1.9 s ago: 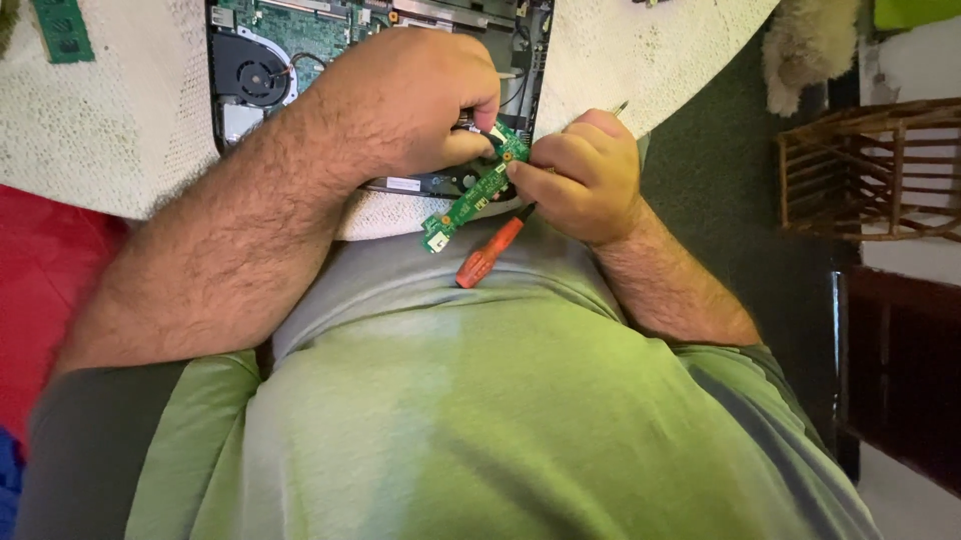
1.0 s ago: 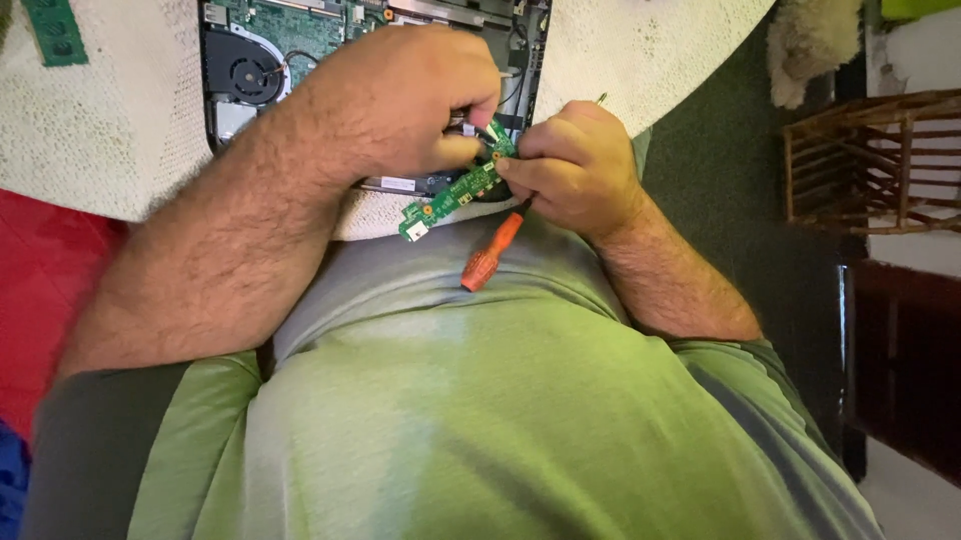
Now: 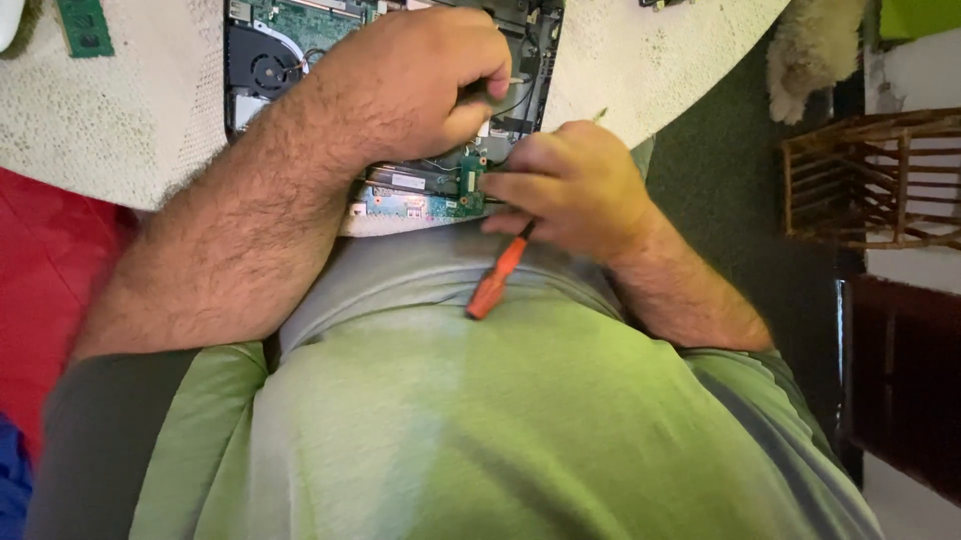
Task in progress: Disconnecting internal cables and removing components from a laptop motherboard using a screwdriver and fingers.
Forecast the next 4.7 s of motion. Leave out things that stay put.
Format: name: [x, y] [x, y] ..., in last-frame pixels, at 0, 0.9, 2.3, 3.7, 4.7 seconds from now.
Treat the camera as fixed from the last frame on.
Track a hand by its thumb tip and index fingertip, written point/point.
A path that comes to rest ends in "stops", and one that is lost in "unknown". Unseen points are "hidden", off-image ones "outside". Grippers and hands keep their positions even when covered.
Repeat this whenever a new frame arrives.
orange-handled screwdriver: [517, 249] [515, 193] [486, 197] [486, 195] [503, 201]
green L-shaped port circuit board: [440, 201] [507, 89] [514, 87] [516, 88] [538, 78]
left hand: [473, 105]/[491, 91] [456, 118]/[460, 97] [443, 133]/[451, 119] [445, 128]/[435, 129] [462, 147]/[474, 104]
right hand: [480, 223]/[488, 182] [520, 125]/[497, 120] [480, 147]/[489, 115] [478, 145]/[493, 117] [491, 148]/[502, 111]

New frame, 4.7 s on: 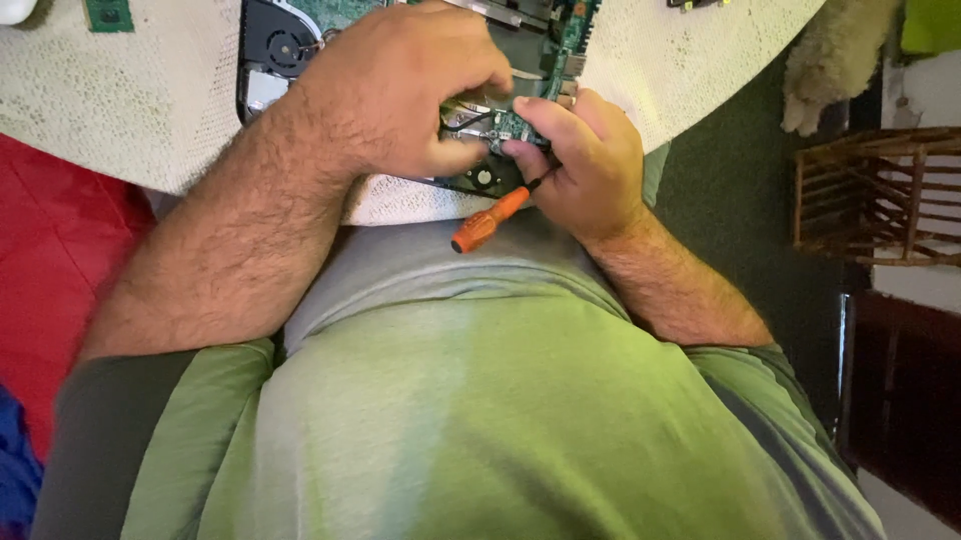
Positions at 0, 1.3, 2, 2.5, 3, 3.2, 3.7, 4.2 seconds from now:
orange-handled screwdriver: [518, 198] [529, 212] [526, 214] [511, 222] [512, 220] [511, 220] [674, 261] [687, 156]
green L-shaped port circuit board: [562, 75] [571, 87] [561, 84] [249, 29] outside outside outside outside
opened black laptop: [416, 60] [432, 48] [430, 47] [430, 55] [432, 48] [433, 44] [442, 45] [435, 43]
left hand: [480, 142]/[494, 98] [499, 190]/[488, 135] [493, 158]/[499, 137] [216, 67]/[220, 29] [134, 9]/outside [174, 37]/outside [364, 169]/[347, 160] [427, 117]/[428, 83]
right hand: [508, 144]/[522, 107] [515, 172]/[521, 119] [505, 178]/[534, 132] [482, 182]/[512, 163] [494, 170]/[515, 169] [498, 166]/[519, 170] [647, 235]/[616, 176] [577, 121]/[556, 135]

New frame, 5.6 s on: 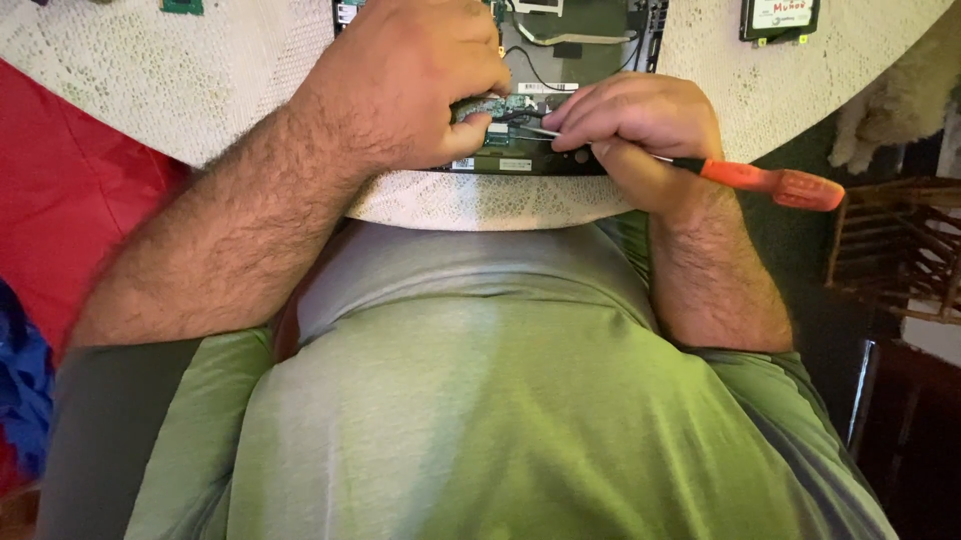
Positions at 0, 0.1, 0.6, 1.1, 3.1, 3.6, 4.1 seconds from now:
orange-handled screwdriver: [713, 171] [708, 176] [697, 194] [695, 191] [675, 199] [658, 204] [675, 203]
right hand: [592, 128]/[561, 148] [592, 134]/[562, 152] [560, 149]/[558, 155] [568, 134]/[537, 154] [622, 85]/[611, 64] [602, 97]/[594, 79] [625, 85]/[606, 64]

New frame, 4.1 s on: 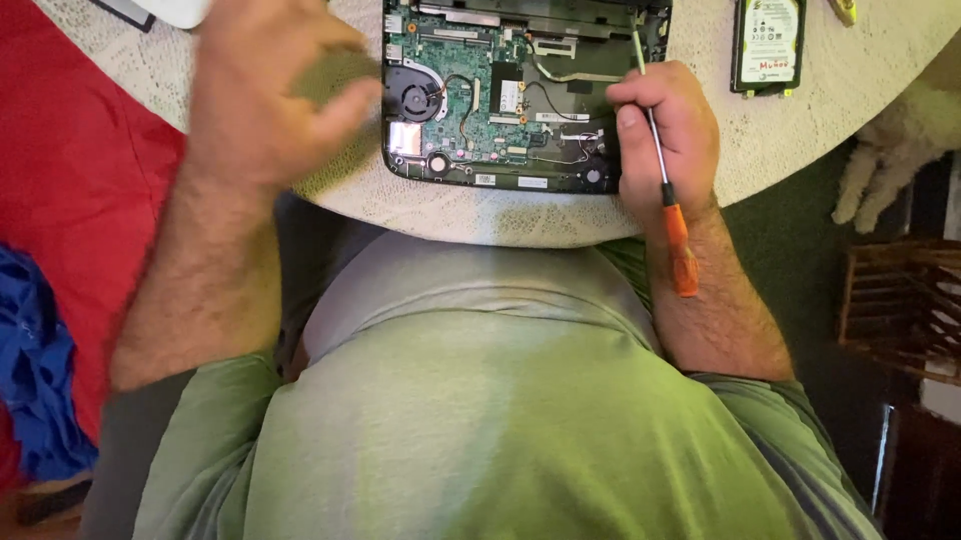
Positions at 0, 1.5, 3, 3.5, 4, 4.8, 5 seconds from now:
orange-handled screwdriver: [673, 214] outside outside outside outside outside outside
left hand: [402, 102]/[382, 58] [450, 72]/[466, 51] [552, 57]/[560, 63] [552, 63]/[544, 64] [564, 71]/[539, 44] [552, 62]/[546, 56] [556, 69]/[529, 58]
right hand: [628, 110]/[612, 95] outside [576, 4]/outside outside [568, 7]/outside [573, 7]/outside [550, 58]/outside

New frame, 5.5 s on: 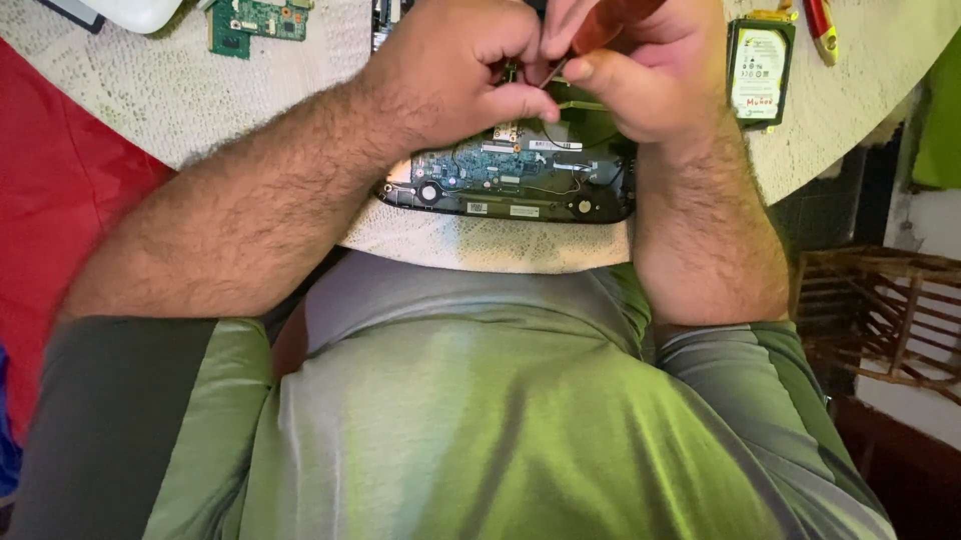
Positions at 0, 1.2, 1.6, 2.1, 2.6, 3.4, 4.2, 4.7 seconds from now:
orange-handled screwdriver: [592, 33] [603, 21] [620, 16] [644, 16] [691, 16] [530, 111] [527, 114] [522, 117]
left hand: [564, 117]/[526, 83] [493, 78]/[498, 71] [493, 110]/[506, 88] [512, 110]/[502, 92] [528, 42]/[531, 35] [505, 62]/[502, 62] [481, 124]/[477, 127] [477, 122]/[481, 121]
right hand: [554, 64]/[553, 45] [567, 33]/[563, 22] [592, 25]/[585, 14] [631, 9]/[617, 6] [591, 19]/[606, 9] [532, 114]/[533, 98] [533, 123]/[540, 117] [521, 130]/[530, 106]

